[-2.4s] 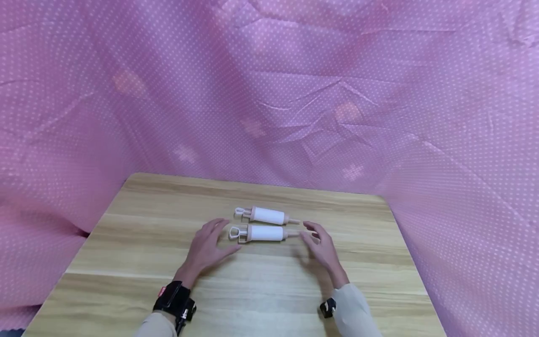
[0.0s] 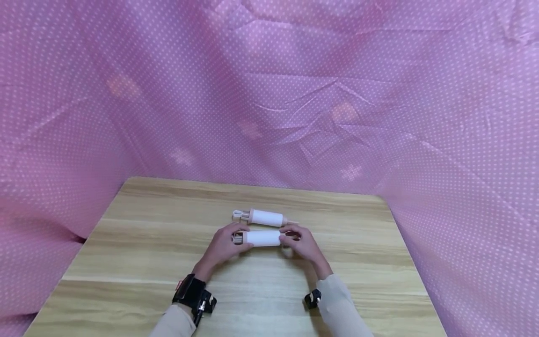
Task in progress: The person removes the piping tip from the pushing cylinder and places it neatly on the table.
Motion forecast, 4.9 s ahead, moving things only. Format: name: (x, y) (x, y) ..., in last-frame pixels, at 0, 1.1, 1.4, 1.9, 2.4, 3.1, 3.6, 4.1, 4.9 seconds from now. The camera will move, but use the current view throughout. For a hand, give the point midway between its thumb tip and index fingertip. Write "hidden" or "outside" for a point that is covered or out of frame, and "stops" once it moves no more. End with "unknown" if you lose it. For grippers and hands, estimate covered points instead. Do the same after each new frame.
left hand: (248, 237) (243, 235) (240, 234) (237, 230) stops

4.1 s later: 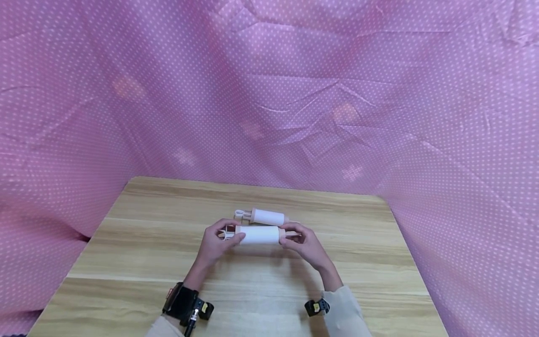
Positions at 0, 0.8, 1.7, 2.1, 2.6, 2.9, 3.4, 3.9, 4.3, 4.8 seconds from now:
white piping cylinder with plunger: (254, 235) (256, 233) (256, 235) (255, 234) (249, 231) (245, 234) (237, 237) (235, 240) stops
left hand: (238, 229) (238, 229) (238, 229) (236, 229) (231, 229) (226, 231) (220, 233) stops

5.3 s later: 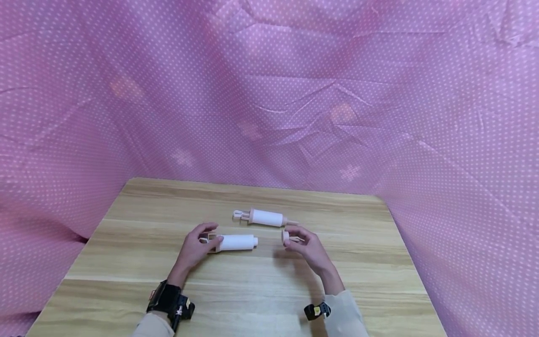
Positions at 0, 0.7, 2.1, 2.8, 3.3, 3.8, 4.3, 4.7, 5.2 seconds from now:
narrow pink piping tip: (295, 239) (288, 237) (275, 237) (275, 240) (272, 238) stops
pink screw ring: (286, 237) (279, 236) (266, 234) (265, 235) stops
left hand: (216, 231) (239, 229) (262, 233) (261, 235) stops
right hand: (280, 236) (274, 236) (262, 236) (267, 240) (270, 239) stops

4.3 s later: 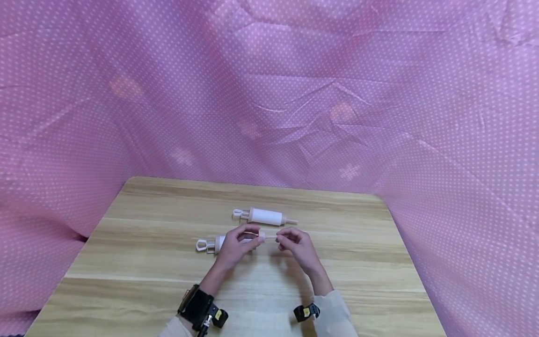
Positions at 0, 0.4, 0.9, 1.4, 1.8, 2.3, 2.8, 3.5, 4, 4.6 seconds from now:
narrow pink piping tip: (270, 236) (270, 236) (269, 236) (270, 236) (269, 236) (267, 238) (258, 238) stops

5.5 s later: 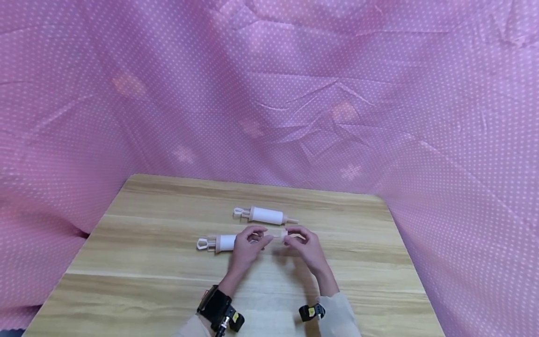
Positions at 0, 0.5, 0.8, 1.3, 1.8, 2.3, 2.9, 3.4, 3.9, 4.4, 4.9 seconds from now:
narrow pink piping tip: (273, 234) (281, 235) (284, 238) (287, 242) (287, 245) stops
pink screw ring: (285, 235) (292, 236) (297, 239) (300, 242) (305, 245) stops
left hand: (266, 233) (274, 234) (279, 236) (281, 238) (281, 239) (281, 241) (280, 242) (279, 239) (264, 219) (241, 206) (240, 203)
right hand: (281, 234) (290, 235) (293, 236) (296, 239) (298, 242) (298, 243) (298, 243) (300, 238) (298, 225) (292, 215) (284, 212)

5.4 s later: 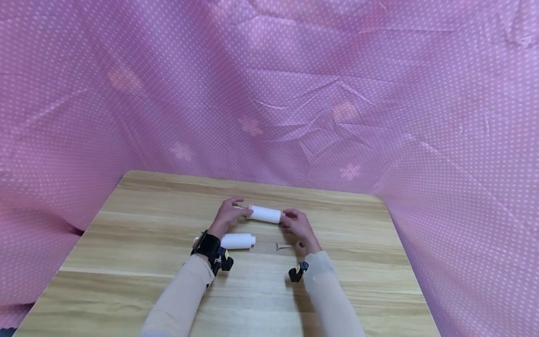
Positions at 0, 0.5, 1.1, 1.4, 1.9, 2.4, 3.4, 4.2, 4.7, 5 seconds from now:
white piping cylinder with plunger: (264, 214) (264, 215) (264, 215) (263, 215) (261, 218) (259, 217) (255, 220) stops
left hand: (244, 205) (246, 209) (246, 209) (245, 208) (244, 209) (242, 210) (235, 214) stops

